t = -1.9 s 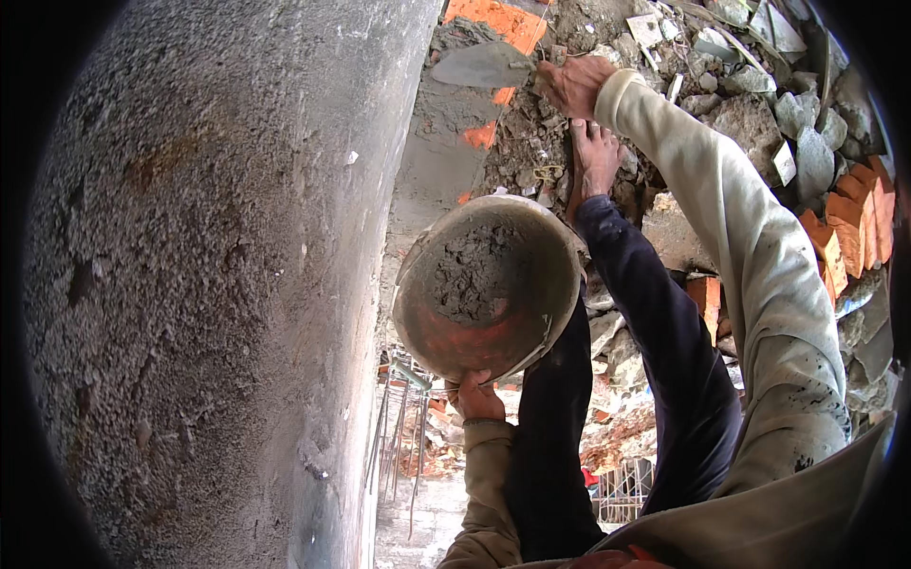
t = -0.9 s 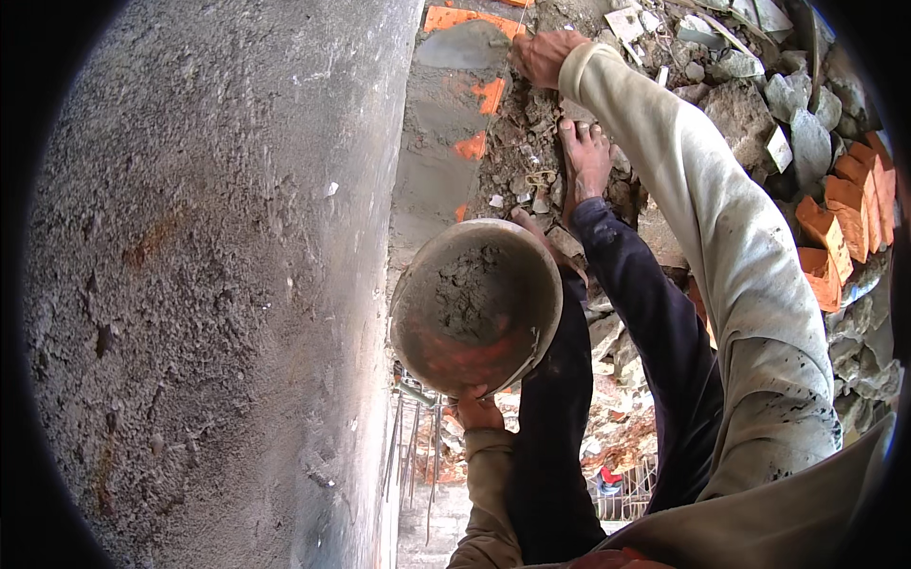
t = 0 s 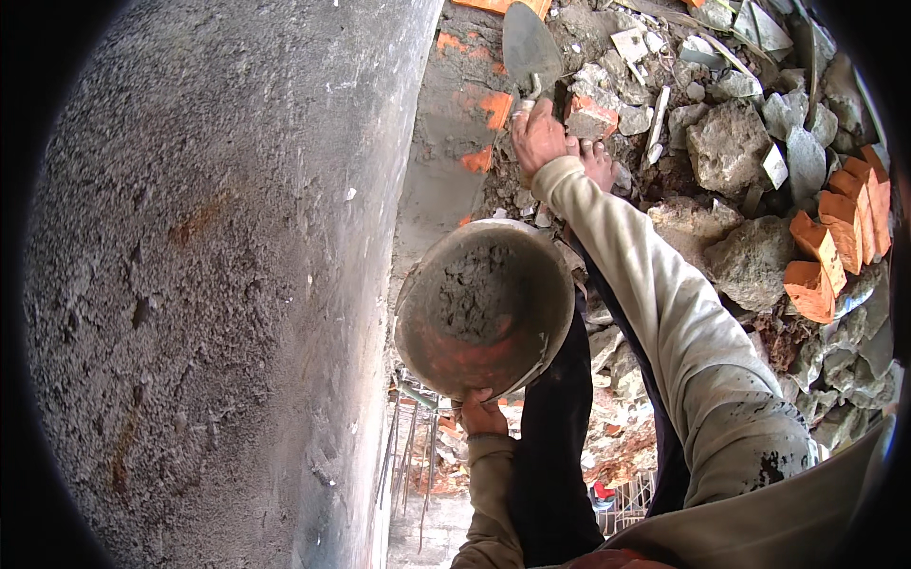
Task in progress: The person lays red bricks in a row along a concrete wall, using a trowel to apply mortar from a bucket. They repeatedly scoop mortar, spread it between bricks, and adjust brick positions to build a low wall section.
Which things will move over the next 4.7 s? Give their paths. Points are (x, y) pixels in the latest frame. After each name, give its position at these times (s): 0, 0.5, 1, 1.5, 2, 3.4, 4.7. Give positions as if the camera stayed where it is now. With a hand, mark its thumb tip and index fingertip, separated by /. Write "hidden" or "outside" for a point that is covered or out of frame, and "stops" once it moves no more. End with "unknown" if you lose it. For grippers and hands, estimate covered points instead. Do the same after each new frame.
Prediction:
steel trowel with wooden handle: (532, 60) (479, 63) (476, 80) (468, 88) (505, 103) (555, 39) (509, 62)
right hand: (520, 111)/(536, 112) (459, 118)/(475, 113) (483, 136)/(493, 143) (490, 115)/(493, 127) (552, 121)/(559, 107) (594, 53)/(595, 50) (560, 67)/(568, 67)

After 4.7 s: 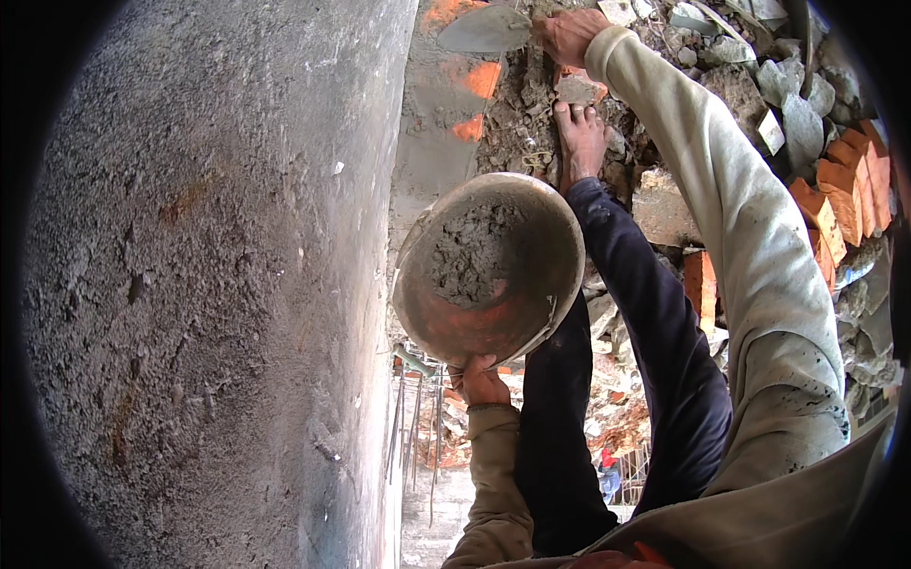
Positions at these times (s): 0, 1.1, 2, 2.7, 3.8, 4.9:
mortar bucket with green handle grip: (488, 270) (558, 211) (500, 204) (688, 119) (490, 259) (499, 284)
steel trowel with wooden handle: (497, 30) (544, 212) (573, 13) (665, 125) (558, 35) (514, 0)
left hand: (486, 359)/(463, 341) (517, 304)/(489, 272) (477, 275)/(453, 264) (613, 253)/(602, 270) (460, 349)/(430, 316) (464, 381)/(445, 353)
right hand: (550, 34)/(558, 33) (603, 244)/(599, 225) (638, 129)/(637, 85) (679, 183)/(677, 162) (577, 74)/(569, 41) (557, 50)/(550, 27)

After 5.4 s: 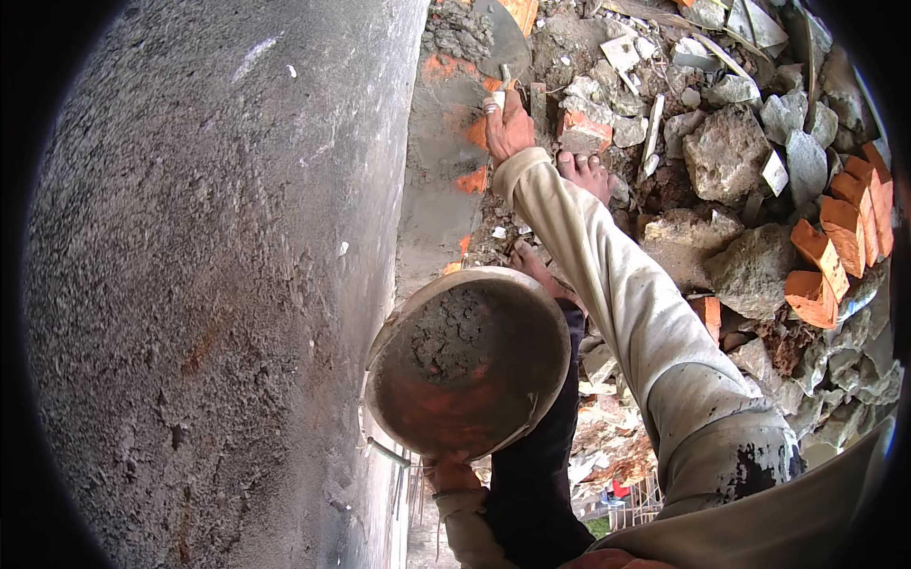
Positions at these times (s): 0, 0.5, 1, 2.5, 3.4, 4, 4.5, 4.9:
mortar bucket with green handle grip: (468, 361) (469, 362) (479, 362) (482, 352) (485, 339) (483, 341) (485, 338) (497, 327)
steel trowel with wooden handle: (500, 50) (451, 53) (495, 26) (493, 41) outside (470, 61) (524, 58) (534, 10)
left hand: (458, 455)/(442, 441) (461, 451)/(447, 435) (466, 446)/(450, 435) (467, 444)/(461, 434) (465, 433)/(455, 424) (467, 432)/(450, 421) (471, 434)/(461, 425) (483, 420)/(470, 410)
right hand: (494, 104)/(503, 101) (458, 102)/(452, 105) (449, 78)/(458, 68) (548, 35)/(549, 25) (512, 18)/(530, 16) (491, 90)/(505, 89) (574, 80)/(573, 66) (616, 71)/(618, 51)

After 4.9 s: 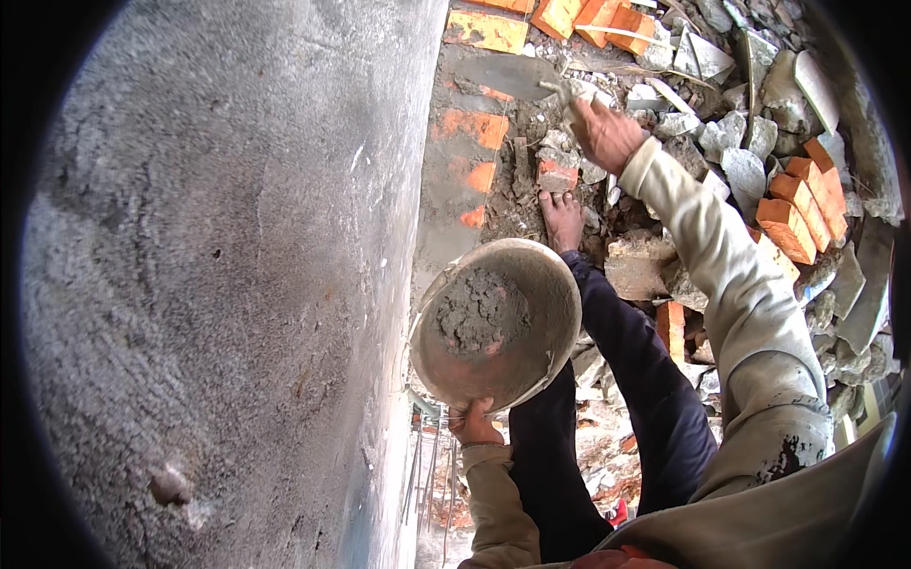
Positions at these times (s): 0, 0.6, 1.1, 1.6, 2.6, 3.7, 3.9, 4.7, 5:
mortar bucket with green handle grip: (495, 324) (515, 307) (516, 287) (660, 177) (493, 271) (499, 280) (493, 280) stops
steel trowel with wooden handle: (522, 78) (515, 55) (618, 191) (626, 139) (570, 90) (520, 52) (530, 56) (543, 90) (532, 94)
left hand: (484, 399)/(473, 391) (483, 374)/(472, 359) (483, 342)/(461, 323) (573, 300)/(561, 196) (465, 336)/(447, 312) (465, 355)/(456, 349) (462, 359)/(454, 353) (456, 353)/(447, 341) (453, 354)/(442, 340)
right hand: (584, 124)/(586, 107) (545, 95)/(550, 86) (681, 251)/(673, 218) (667, 217)/(663, 185) (570, 131)/(572, 101) (568, 93)/(557, 70) (579, 103)/(571, 79) (565, 113)/(574, 117) (554, 113)/(560, 131)

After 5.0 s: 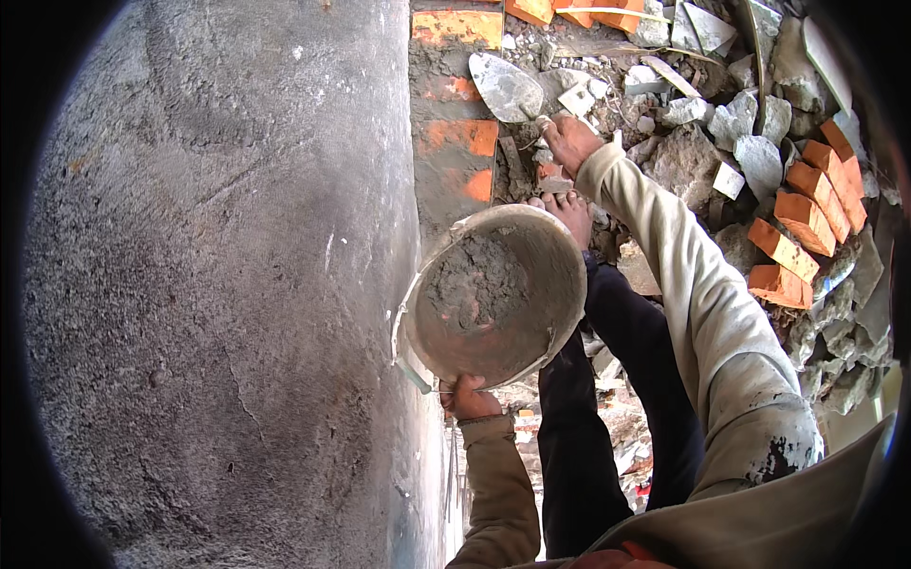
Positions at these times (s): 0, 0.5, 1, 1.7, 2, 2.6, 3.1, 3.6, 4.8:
mortar bucket with green handle grip: (495, 296) (499, 303) (494, 294) (505, 292) (495, 302) (506, 309) outside hidden hidden
steel trowel with wooden handle: (512, 92) (509, 56) (487, 35) (467, 73) (447, 98) outside (769, 382) (765, 424) hidden
left hand: (470, 380)/(458, 367) (473, 381)/(461, 367) (472, 377)/(461, 362) (474, 376)/(465, 361) (471, 380)/(463, 370) (480, 391)/(463, 378) outside unknown
right hand: (540, 113)/(550, 127) (569, 67)/(570, 52) (533, 51)/(544, 57) (482, 105)/(503, 111) (481, 133)/(487, 132) (574, 99)/(591, 70) (750, 443)/(758, 425) (738, 467)/(737, 461) (873, 396)/(870, 378)

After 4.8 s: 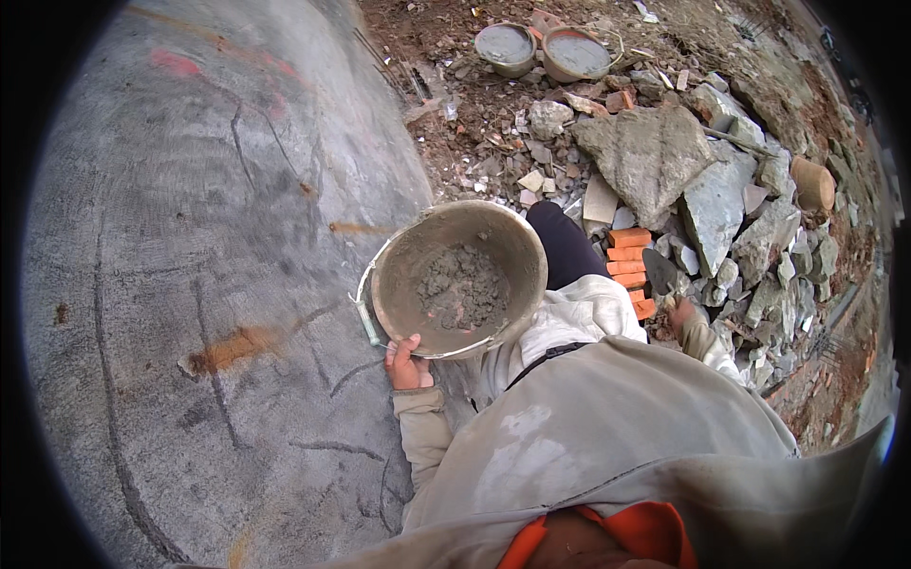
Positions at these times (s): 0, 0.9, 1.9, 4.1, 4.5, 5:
mortar bucket with green handle grip: (458, 279) (382, 60) (428, 34) outside outside outside
steel trowel with wooden handle: (662, 276) (552, 109) (531, 51) outside (527, 22) (591, 11)
left hand: (415, 337)/(407, 320) (336, 93)/(333, 95) (391, 34)/(388, 35) outside outside outside
right hand: (666, 305)/(674, 300) (563, 139)/(572, 141) (528, 67)/(538, 69) (509, 9)/outside (514, 31)/(530, 30) (554, 40)/(579, 25)

